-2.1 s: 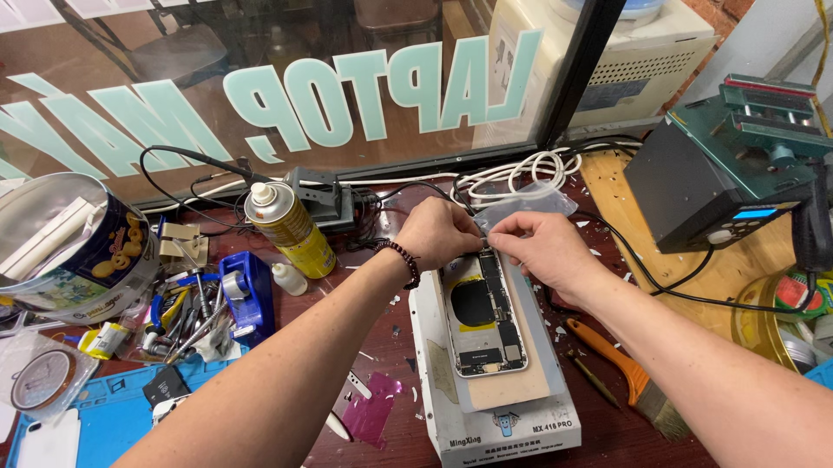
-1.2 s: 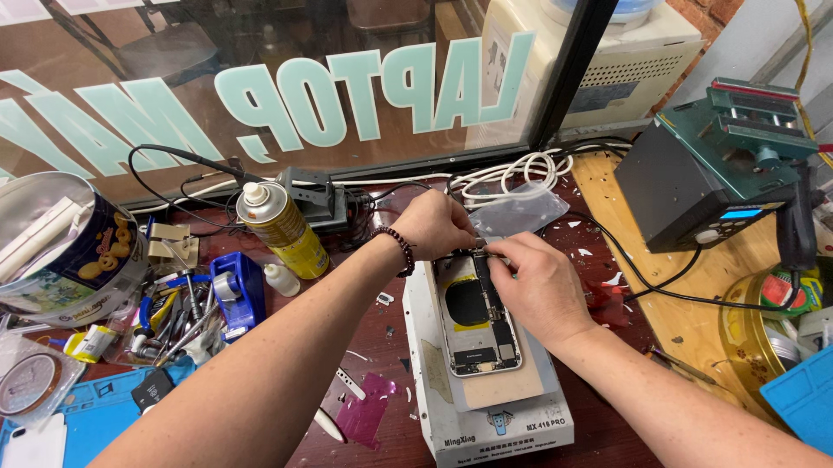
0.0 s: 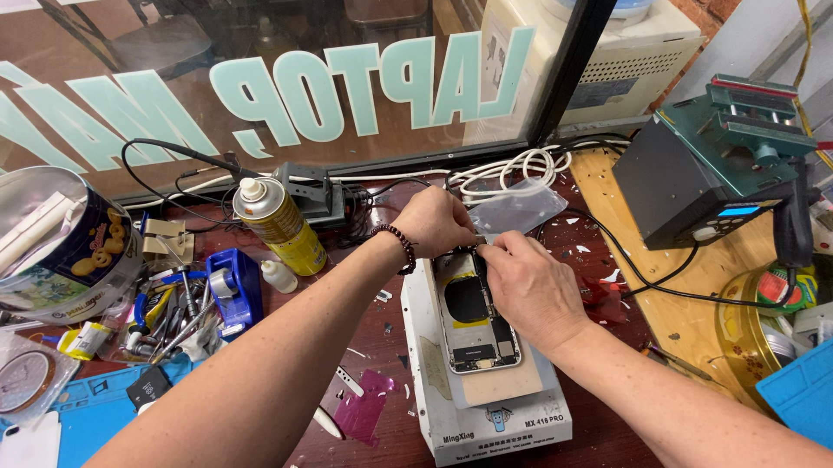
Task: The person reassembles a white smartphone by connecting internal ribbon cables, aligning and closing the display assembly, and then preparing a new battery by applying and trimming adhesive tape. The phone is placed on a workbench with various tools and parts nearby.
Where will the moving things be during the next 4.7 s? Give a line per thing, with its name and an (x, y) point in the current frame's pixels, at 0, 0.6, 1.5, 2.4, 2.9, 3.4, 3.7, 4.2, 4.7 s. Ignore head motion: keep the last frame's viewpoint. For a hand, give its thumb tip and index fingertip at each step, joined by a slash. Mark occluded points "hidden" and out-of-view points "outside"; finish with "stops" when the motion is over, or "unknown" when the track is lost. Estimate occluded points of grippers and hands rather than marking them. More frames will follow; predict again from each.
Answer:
left hand: (473, 243)/(467, 234) (468, 240)/(459, 232) (459, 228)/(456, 222) (455, 223)/(454, 219) (436, 239)/(452, 223) (455, 265)/(461, 246) (451, 264)/(464, 253) (452, 263)/(465, 248) (420, 263)/(412, 277)
right hand: (492, 264)/(485, 253) (480, 266)/(471, 249) (479, 245)/(474, 229) (486, 236)/(482, 217) (496, 252)/(491, 229) (494, 253)/(481, 239) (490, 252)/(473, 245) (487, 253)/(475, 234) (508, 278)/(510, 271)

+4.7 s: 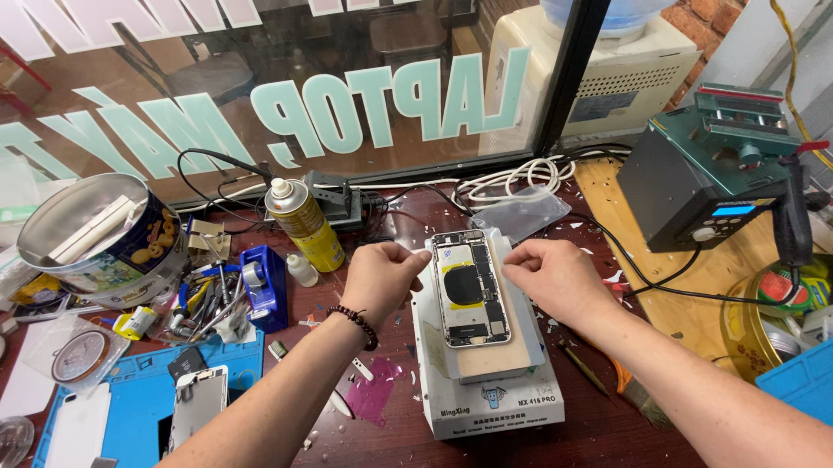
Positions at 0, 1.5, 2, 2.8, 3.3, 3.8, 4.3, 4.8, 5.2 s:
white phone display assembly: (199, 413) (199, 413) (199, 413) (199, 413) (199, 413) (200, 432) (181, 416) (331, 348) (539, 278)
left hand: (428, 257)/(422, 270) (430, 308)/(425, 263) (432, 308)/(426, 263) (459, 295)/(454, 296) (262, 348)/(268, 322) (195, 403)/(197, 379) (166, 386)/(167, 377) (293, 292)/(301, 287) (425, 280)/(423, 283)
right hand: (508, 271)/(511, 266) (491, 298)/(495, 275) (487, 298)/(496, 272) (488, 273)/(484, 259) (366, 331)/(362, 326) (291, 354)/(294, 349) (254, 376)/(264, 371) (326, 357)/(328, 335) (550, 274)/(540, 269)

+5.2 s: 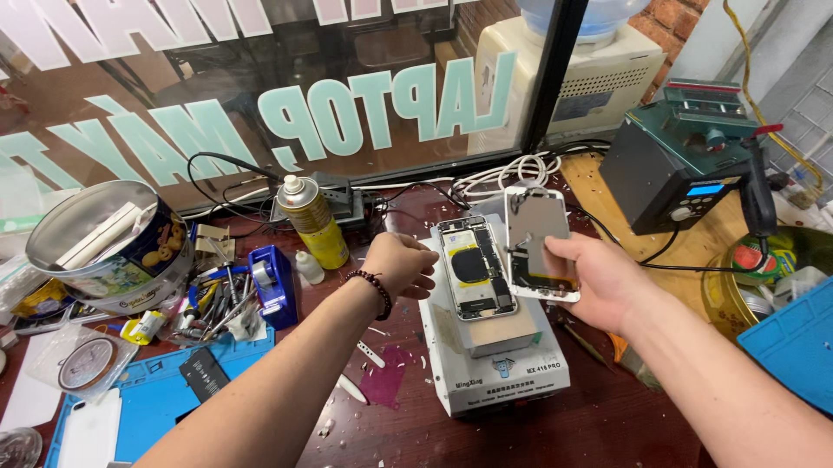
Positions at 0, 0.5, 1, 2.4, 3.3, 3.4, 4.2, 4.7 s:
open white smartphone body: (475, 268) (475, 268) (480, 261) (479, 284) stops
white phone display assembly: (540, 244) (538, 259) (550, 248) (494, 223) (458, 221) (457, 223) (465, 227) (464, 226)
left hand: (436, 254)/(433, 259) (461, 265)/(454, 266) (464, 250)/(462, 250) (424, 214)/(415, 219) (434, 219)/(442, 214) (437, 222)/(442, 217) (446, 230)/(447, 226) (446, 230)/(440, 230)
right hand: (551, 237)/(542, 235) (544, 256)/(531, 253) (557, 246)/(546, 243) (502, 222)/(493, 211) (533, 209)/(535, 192) (545, 222)/(545, 215) (507, 267)/(504, 257) (500, 270)/(490, 261)

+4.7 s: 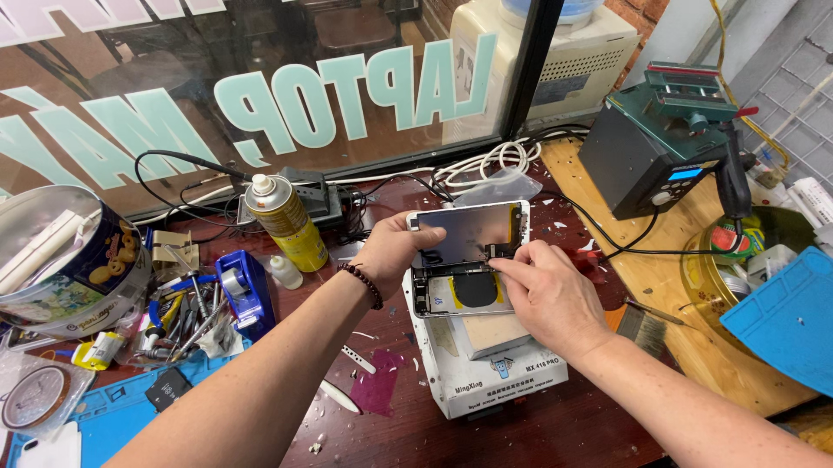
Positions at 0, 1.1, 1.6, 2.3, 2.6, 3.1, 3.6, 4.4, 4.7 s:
right hand: (507, 277)/(495, 267) (506, 281)/(490, 268) (512, 269)/(500, 253) (497, 280)/(485, 264) (490, 280)/(483, 263) (488, 262)/(488, 255) (489, 272)/(485, 262) (493, 291)/(482, 256) (494, 291)/(482, 256)

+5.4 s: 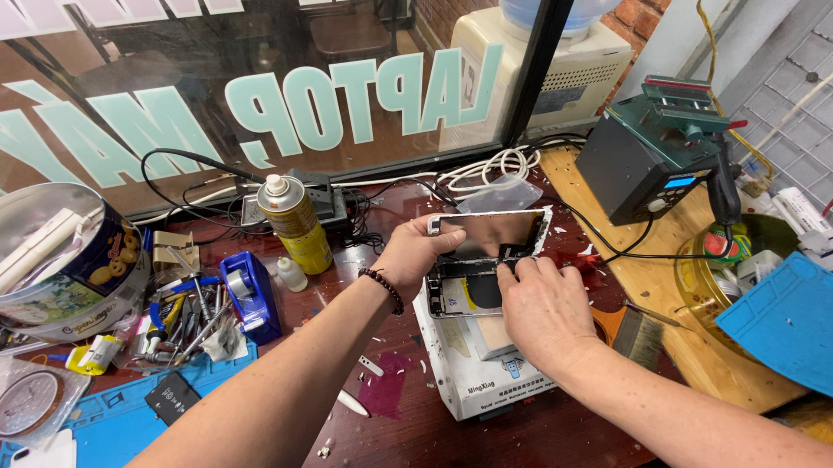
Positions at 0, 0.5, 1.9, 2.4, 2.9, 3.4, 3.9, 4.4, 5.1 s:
left hand: (462, 235)/(457, 237) (460, 236)/(456, 238) (461, 233)/(455, 233) (458, 234)/(456, 232) (449, 223)/(461, 227) (441, 203)/(457, 217) (439, 204)/(453, 219) (440, 202)/(455, 221) (437, 213)/(451, 226)
right hand: (515, 296)/(506, 266) (505, 301)/(506, 300) (513, 274)/(507, 247) (543, 249)/(568, 215) (546, 238)/(550, 223) (463, 271)/(450, 261) (455, 262)/(447, 257) (458, 267)/(447, 263) (459, 269)/(448, 260)

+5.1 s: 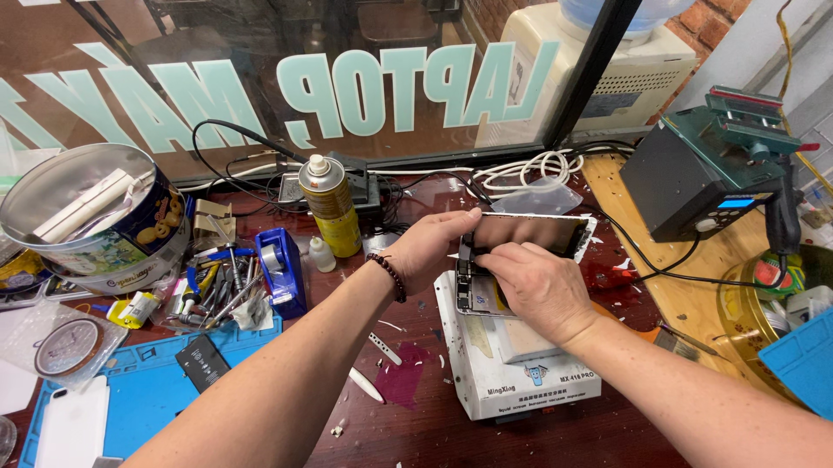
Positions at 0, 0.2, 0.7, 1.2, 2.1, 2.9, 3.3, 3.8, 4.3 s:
left hand: (476, 212)/(488, 227) (479, 214)/(491, 228) (481, 214)/(493, 225) (479, 214)/(490, 230) (482, 214)/(486, 235) (485, 213)/(488, 236) (485, 212)/(486, 238) (482, 214)/(484, 238) (483, 237)/(489, 237)

